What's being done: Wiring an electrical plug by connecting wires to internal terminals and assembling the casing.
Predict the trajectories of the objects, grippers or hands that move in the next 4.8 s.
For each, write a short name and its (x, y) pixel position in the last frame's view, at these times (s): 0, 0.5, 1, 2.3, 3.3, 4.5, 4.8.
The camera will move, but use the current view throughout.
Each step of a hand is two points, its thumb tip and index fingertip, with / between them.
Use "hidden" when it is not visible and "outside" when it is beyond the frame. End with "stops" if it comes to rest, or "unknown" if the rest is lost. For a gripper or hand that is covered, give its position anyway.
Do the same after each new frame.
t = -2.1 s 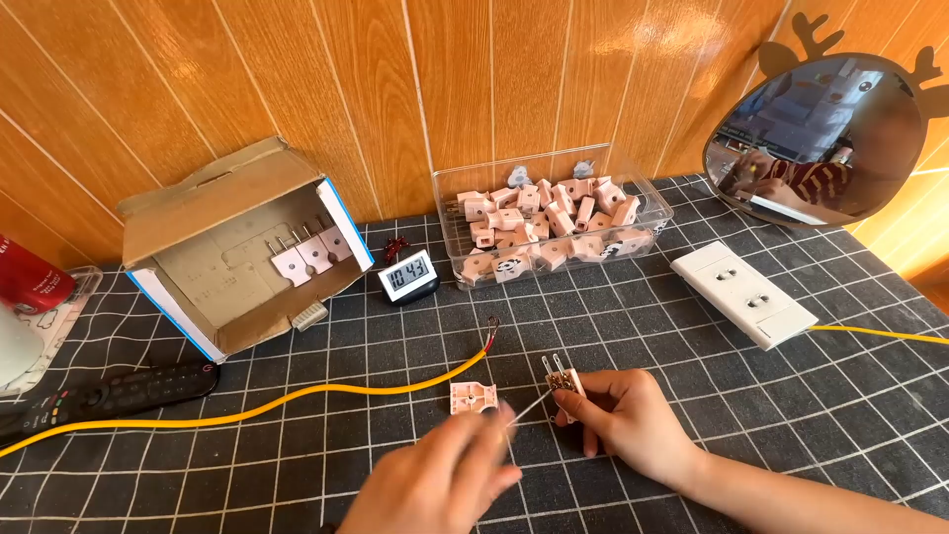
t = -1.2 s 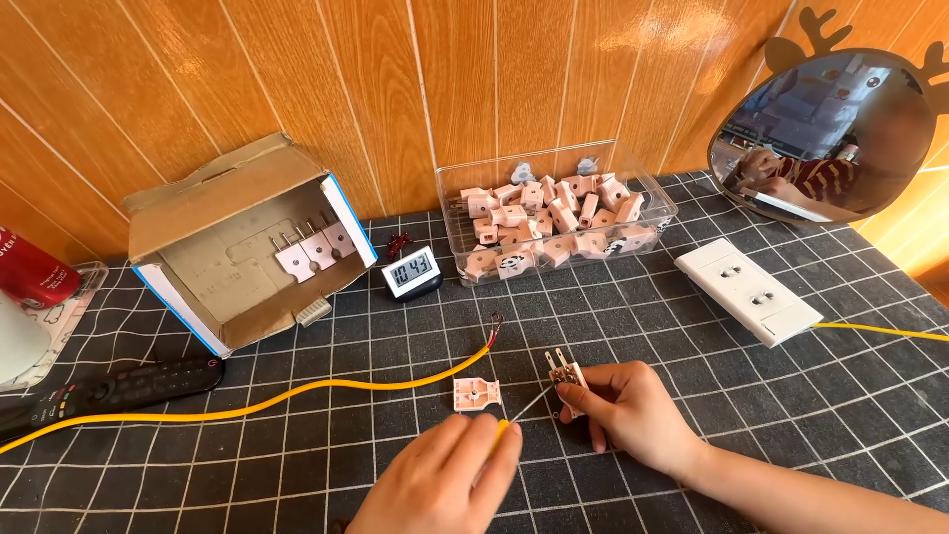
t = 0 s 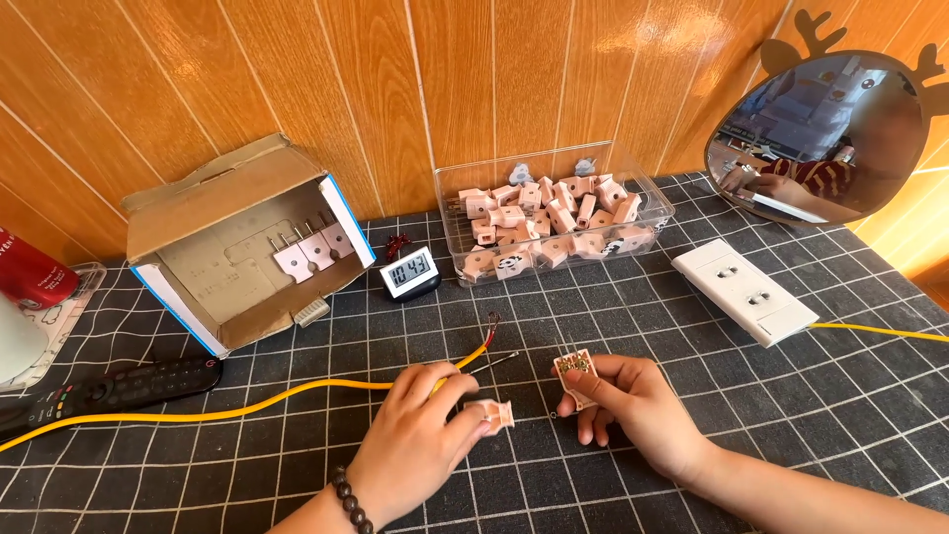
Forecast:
pink plug body with metal prongs: (577, 377) (564, 410) (566, 438) (553, 421) (589, 367) (523, 441) (531, 432)
pink plug cover half: (492, 415) (508, 426) (529, 468) (535, 448) (588, 367) (523, 448) (531, 438)
left hand: (485, 427)/(478, 413) (490, 425)/(489, 425) (517, 467)/(526, 461) (536, 474)/(529, 421) (548, 513)/(552, 424) (522, 435)/(526, 405) (510, 432)/(522, 410)
right hand: (566, 374)/(562, 396) (559, 409)/(529, 413) (564, 428)/(539, 447) (553, 432)/(525, 414) (583, 371)/(569, 360) (532, 481)/(518, 402) (537, 471)/(524, 417)

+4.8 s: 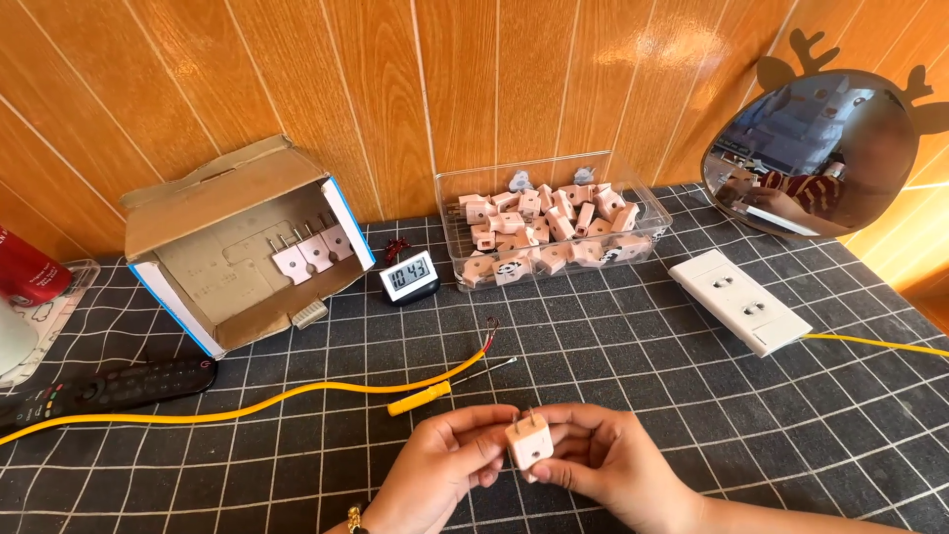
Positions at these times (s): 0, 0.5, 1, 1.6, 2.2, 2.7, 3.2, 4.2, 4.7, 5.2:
yellow-handled screwdriver: (448, 386) (448, 386) (446, 386) (424, 450) (492, 453) (507, 454) (498, 446) (503, 433) (491, 423) (499, 427)
pink plug body with metal prongs: (529, 439) (532, 432) (557, 408) (562, 393) (561, 393) (560, 391) (559, 391) (565, 386) stops
pink plug cover half: (531, 445) (535, 438) (557, 411) (561, 396) (559, 395) (556, 394) (555, 394) (559, 389) stops
left hand: (508, 439)/(521, 416) (520, 457)/(523, 403) (434, 429)/(431, 391) (441, 450)/(418, 458) (493, 465)/(480, 460) (491, 457)/(491, 486) (530, 516)/(507, 445) (504, 457)/(528, 445) (501, 448)/(490, 402) (505, 457)/(494, 437)
right hand: (535, 478)/(523, 423) (535, 468)/(519, 428) (556, 438)/(555, 416) (555, 416)/(553, 399) (554, 420)/(553, 399) (552, 422)/(573, 407) (553, 420)/(564, 403) (556, 414)/(573, 404) (557, 411)/(571, 403) (558, 405)/(572, 399)

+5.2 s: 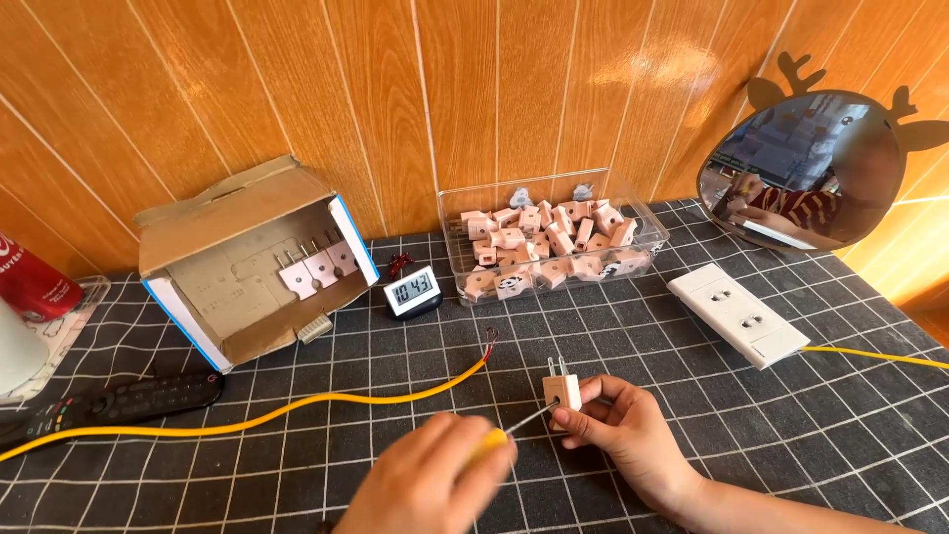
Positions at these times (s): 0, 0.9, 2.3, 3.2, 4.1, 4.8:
yellow-handled screwdriver: (500, 436) (486, 437) (502, 439) (489, 412) (506, 440) (511, 439)
pink plug body with metal prongs: (562, 393) (555, 400) (554, 400) (576, 366) (578, 369) (568, 406)
pink plug cover half: (556, 395) (549, 403) (550, 403) (576, 367) (578, 374) (562, 409)
left hand: (506, 465)/(496, 446) (495, 460)/(483, 405) (495, 475)/(509, 450) (477, 438)/(485, 398) (495, 448)/(519, 478) (490, 470)/(507, 436)
right hand: (558, 416)/(572, 410) (554, 422)/(566, 414) (557, 410)/(561, 412) (581, 384)/(578, 375) (574, 399)/(577, 373) (565, 432)/(581, 425)

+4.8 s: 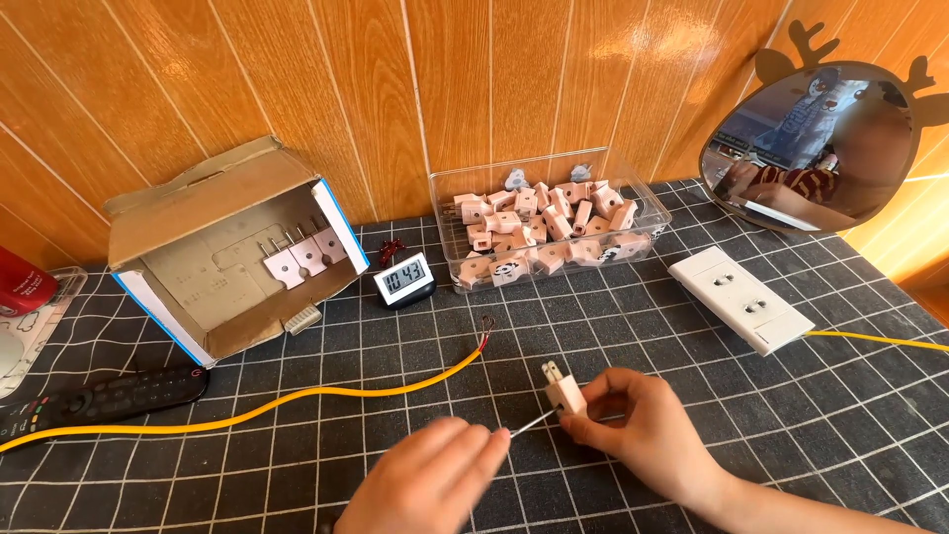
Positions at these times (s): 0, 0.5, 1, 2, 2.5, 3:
yellow-handled screwdriver: (507, 436) (498, 453) (471, 417) (503, 442) (506, 458) (495, 450)
pink plug body with metal prongs: (566, 396) (564, 418) (566, 370) (577, 360) (576, 369) (587, 385)
pink plug cover half: (560, 399) (560, 421) (566, 375) (578, 363) (576, 373) (582, 390)
left hand: (485, 469)/(504, 433) (480, 492)/(492, 442) (476, 429)/(482, 399) (499, 448)/(525, 467) (502, 455)/(515, 503) (496, 469)/(498, 448)
right hand: (563, 423)/(580, 416) (565, 445)/(574, 430) (573, 388)/(575, 364) (571, 387)/(552, 366) (569, 399)/(552, 384) (592, 419)/(597, 373)

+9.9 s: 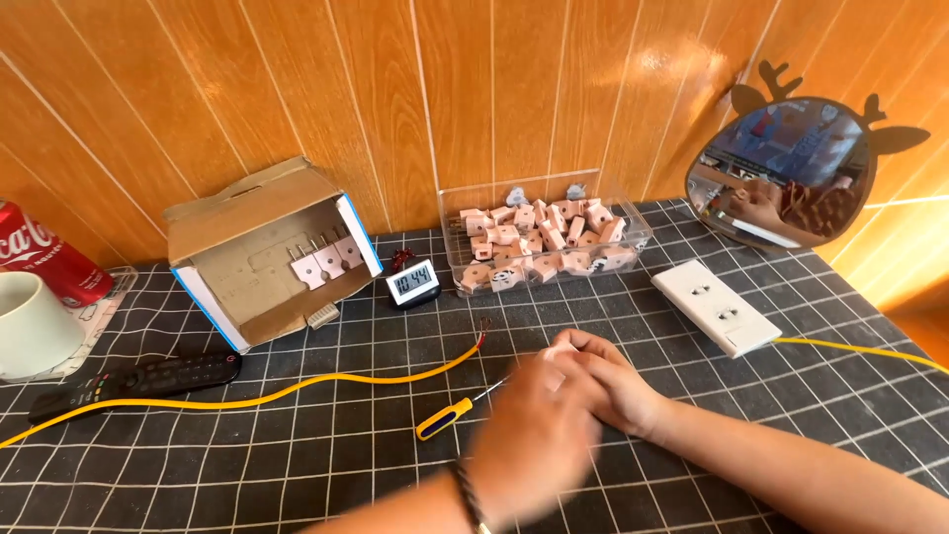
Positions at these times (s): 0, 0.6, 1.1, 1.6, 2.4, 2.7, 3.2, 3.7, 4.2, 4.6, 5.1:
yellow-handled screwdriver: (464, 405) (464, 405) (464, 405) (464, 405) (464, 405) (471, 388) (480, 363) (486, 397) (471, 390) (479, 405) (472, 401)
pink plug body with metal prongs: (558, 353) (355, 265) hidden hidden (330, 265) stops
pink plug cover half: (558, 353) (355, 265) hidden hidden (330, 265) stops
pink two-prong plug: hidden hidden hidden hidden (509, 219) (571, 318) (576, 352) (567, 381) (558, 372) (565, 382) (565, 382)
left hand: (602, 435)/(605, 397) (355, 284)/(363, 272) (282, 259)/(290, 259) (332, 266)/(339, 272) (497, 221)/(509, 200) (572, 349)/(565, 337) (461, 392)/(479, 360) (477, 417)/(483, 387) (448, 401)/(479, 383) (458, 413)/(483, 401) (447, 385)/(474, 399)
right hand: (560, 357)/(561, 359) (535, 416)/(520, 397) (530, 429)/(522, 421) (531, 427)/(523, 421) (535, 415)/(522, 406) (591, 333)/(556, 335) (589, 346)/(557, 344) (573, 385)/(550, 362) (581, 366)/(542, 359) (574, 395)/(550, 360) (568, 406)/(553, 354)

